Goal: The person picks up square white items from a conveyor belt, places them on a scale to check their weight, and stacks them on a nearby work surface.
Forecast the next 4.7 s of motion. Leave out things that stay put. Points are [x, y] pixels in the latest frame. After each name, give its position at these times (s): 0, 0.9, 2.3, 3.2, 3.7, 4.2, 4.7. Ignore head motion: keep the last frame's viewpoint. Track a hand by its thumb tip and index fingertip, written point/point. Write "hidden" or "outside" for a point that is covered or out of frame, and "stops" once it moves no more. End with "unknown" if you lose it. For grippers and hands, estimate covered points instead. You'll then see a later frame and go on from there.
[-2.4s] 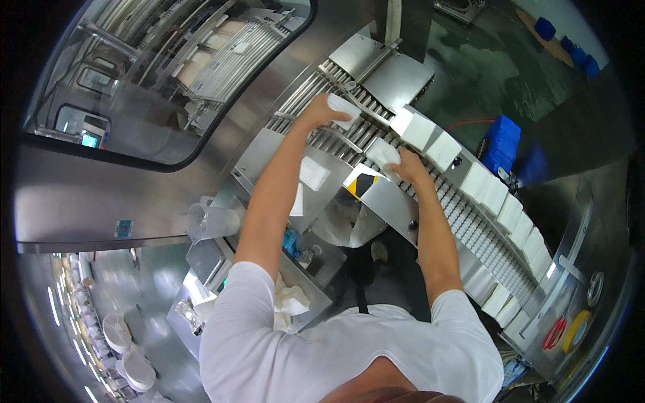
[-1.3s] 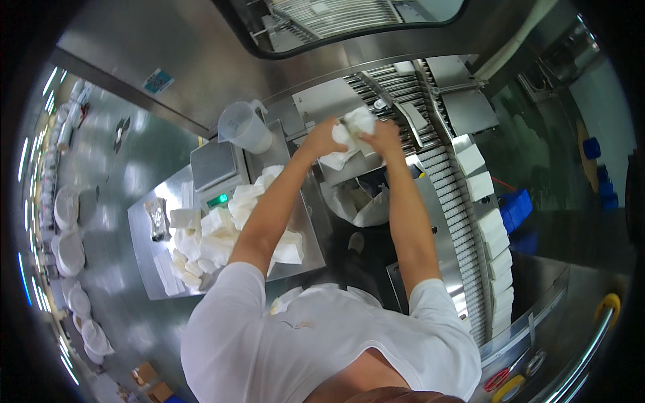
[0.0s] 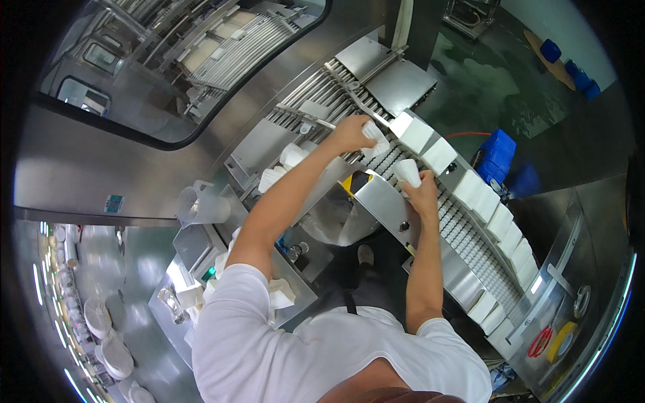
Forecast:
white wipe stack: [375, 139] [358, 123] [210, 318] hidden hidden hidden hidden
white wipe stack: [407, 172] [396, 165] [222, 294] hidden hidden hidden hidden
white wipe stack: hidden hidden hidden [437, 200] [416, 173] [363, 136] [463, 153]
white wipe stack: hidden hidden [373, 166] [463, 234] [450, 210] [418, 190] [472, 219]
left hand: [372, 142]/[367, 129] [359, 123]/[351, 109] [214, 318]/[201, 315] [436, 206]/[425, 178] [417, 183]/[411, 152] [380, 138]/[364, 116] [447, 168]/[442, 154]
right hand: [402, 181]/[415, 176] [393, 174]/[409, 166] [236, 305]/[232, 280] [459, 237]/[472, 238] [452, 213]/[460, 207] [416, 192]/[437, 184] [473, 216]/[493, 214]

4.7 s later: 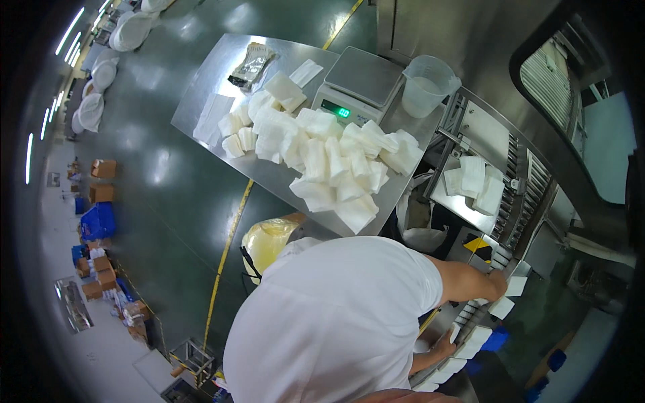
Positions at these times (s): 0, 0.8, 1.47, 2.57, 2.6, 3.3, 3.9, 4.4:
white wipe stack: [501, 306] [256, 121] hidden hidden hidden hidden hidden hidden
white wipe stack: [455, 332] [365, 137] hidden hidden hidden hidden hidden hidden
white wipe stack: hidden hidden [440, 320] [479, 277] [478, 276] [500, 295] [286, 90] hidden
white wipe stack: hidden hidden hidden [522, 216] [521, 213] [492, 269] [251, 94] hidden
left hand: [488, 296]/[496, 287] [262, 115]/[255, 103] [467, 186]/[483, 175] [515, 222]/[525, 214] [514, 220]/[524, 209] [476, 275]/[496, 258] [255, 97]/[254, 95] [291, 64]/[281, 49]
right hand: [453, 330]/[454, 344] [341, 135]/[367, 124] [440, 322]/[432, 336] [485, 280]/[481, 282] [483, 278]/[480, 284] [492, 285]/[498, 293] [283, 99]/[302, 89] [460, 313]/[457, 320]

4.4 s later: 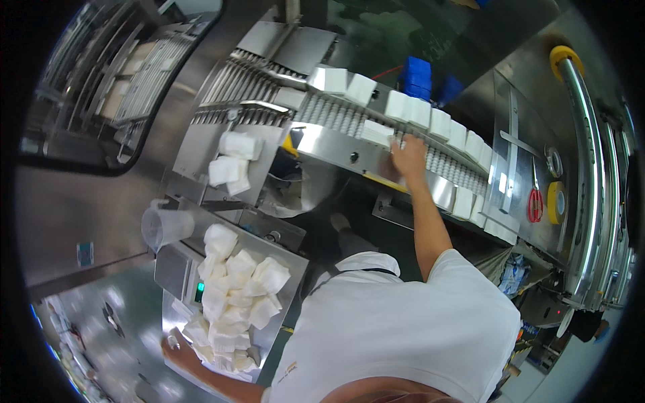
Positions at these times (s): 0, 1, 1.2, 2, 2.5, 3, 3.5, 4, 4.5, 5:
white wipe stack: [378, 133] [429, 163] [429, 159] [350, 116] [396, 144] [388, 111] [165, 305] hidden hidden hidden
white wipe stack: hidden [289, 105] [328, 113] [278, 93] [275, 97] [324, 127] [220, 380] [249, 371] hidden hidden
white wipe stack: hidden hidden hidden hidden hidden hidden hidden hidden [466, 182] [428, 152]
left hand: [173, 326]/[164, 330] [291, 102]/[275, 92] [331, 117]/[320, 101] [282, 95]/[267, 83] [287, 99]/[270, 90] [332, 144]/[305, 123] [218, 379]/[217, 378] [242, 372]/[242, 377] [185, 218]/[171, 211] [322, 105]/[303, 95]
right hand: [389, 144]/[400, 143] [429, 163]/[443, 162] [427, 158]/[443, 154] [347, 115]/[351, 116] [399, 144]/[408, 141] [387, 113]/[385, 107] [161, 311]/[161, 295] [172, 317]/[163, 303] [471, 179]/[476, 180] [433, 155]/[433, 152]

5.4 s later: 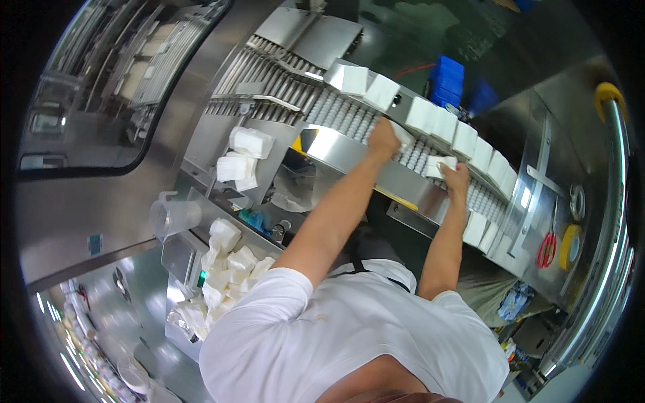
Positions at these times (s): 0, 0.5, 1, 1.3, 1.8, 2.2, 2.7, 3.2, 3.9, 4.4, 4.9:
white wipe stack: [440, 166] [369, 124] [396, 134] [402, 123] [186, 320] [182, 325] hidden hidden hidden hidden hidden
white wipe stack: [400, 136] [314, 89] [333, 83] [350, 84] [184, 359] [208, 333] hidden hidden hidden hidden hidden
white wipe stack: hidden hidden hidden hidden hidden hidden [397, 144] [432, 172] [343, 112] [406, 147] [277, 140]
white wipe stack: hidden hidden hidden hidden hidden hidden [298, 102] [385, 130] [270, 80] [336, 95] [218, 197]
left hand: [399, 143]/[388, 128] [318, 97]/[311, 86] [327, 84]/[316, 77] [363, 105]/[354, 92] [185, 351]/[181, 349] [208, 333]/[208, 335] [208, 235]/[193, 221] [396, 139]/[374, 119] [287, 87]/[272, 78] [346, 99]/[330, 85] [236, 211]/[208, 202]
right hand: [444, 168]/[450, 169] [374, 123]/[374, 118] [391, 136]/[398, 133] [399, 123]/[417, 123] [192, 317]/[174, 304] [194, 327]/[174, 316] [434, 166]/[442, 168] [441, 167]/[452, 170] [347, 110]/[352, 110] [406, 151]/[426, 146] [277, 151]/[284, 128]

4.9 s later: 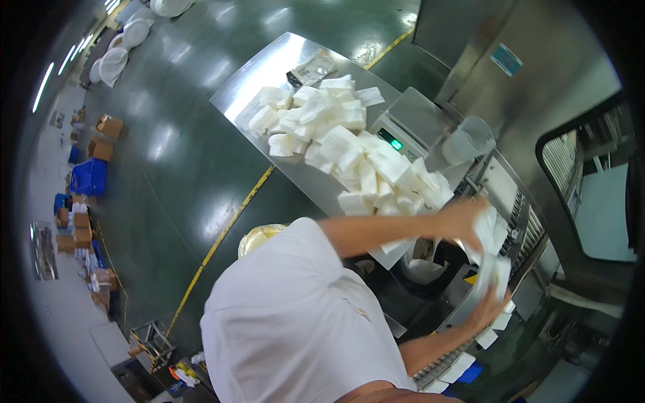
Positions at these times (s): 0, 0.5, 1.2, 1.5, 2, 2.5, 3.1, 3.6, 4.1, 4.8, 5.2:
white wipe stack: [494, 277] [351, 116] hidden hidden hidden hidden hidden hidden hidden hidden hidden
white wipe stack: [487, 230] [297, 97] hidden hidden hidden hidden hidden hidden hidden hidden hidden
white wipe stack: hidden hidden [429, 347] [424, 359] [414, 359] [424, 359] [464, 318] [425, 350] [455, 363] [387, 100] hidden
white wipe stack: hidden hidden hidden hidden [502, 266] [450, 323] [522, 264] [493, 268] [474, 335] [271, 68] hidden
left hand: [477, 253]/[481, 211] [300, 100]/[279, 85] [456, 178]/[464, 153] [482, 297]/[497, 290] [503, 263]/[513, 248] [457, 323]/[465, 315] [521, 262]/[523, 254] [493, 275]/[501, 262] [479, 335]/[490, 318] [263, 70]/[257, 78] [257, 82]/[247, 79]
right hand: [491, 283]/[500, 286] [337, 128]/[355, 112] [426, 357]/[419, 366] [428, 362]/[422, 362] [419, 359]/[415, 366] [429, 360]/[422, 372] [467, 321]/[463, 320] [428, 353]/[421, 361] [459, 358]/[457, 366] [389, 94]/[407, 102] [426, 188]/[439, 184]

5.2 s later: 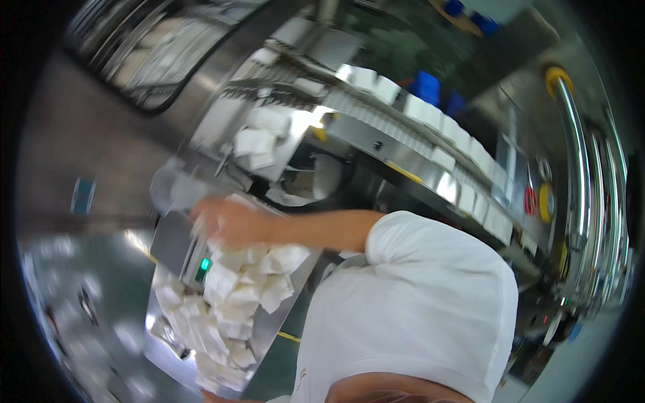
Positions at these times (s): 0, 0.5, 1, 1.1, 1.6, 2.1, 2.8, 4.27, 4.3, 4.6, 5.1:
white wipe stack: hidden [470, 195] [438, 164] [444, 167] [430, 141] [348, 114] [313, 103] hidden hidden hidden hidden
white wipe stack: hidden [308, 73] [360, 108] [370, 118] [397, 123] [276, 89] [241, 169] hidden hidden hidden hidden
white wipe stack: hidden hidden hidden hidden hidden hidden hidden [428, 165] [429, 160] [427, 145] [434, 159]
white wipe stack: hidden hidden hidden hidden hidden hidden hidden hidden hidden [305, 75] [341, 112]
left hand: [184, 365]/[185, 373] [162, 165]/[143, 156] [364, 102]/[347, 86] [381, 118]/[362, 99] [395, 127]/[389, 114] [289, 89]/[278, 82] [254, 197]/[222, 196] [162, 279]/[142, 284] [173, 241]/[151, 241] [323, 109]/[315, 93] [337, 114]/[322, 98]
right hand: [226, 226]/[218, 210] [475, 194]/[480, 197] [438, 157]/[443, 162] [447, 165]/[452, 167] [430, 136]/[432, 137] [349, 106]/[358, 109] [312, 106]/[322, 85] [429, 160]/[440, 167] [430, 158]/[440, 166] [431, 145]/[429, 145] [431, 153]/[442, 154]

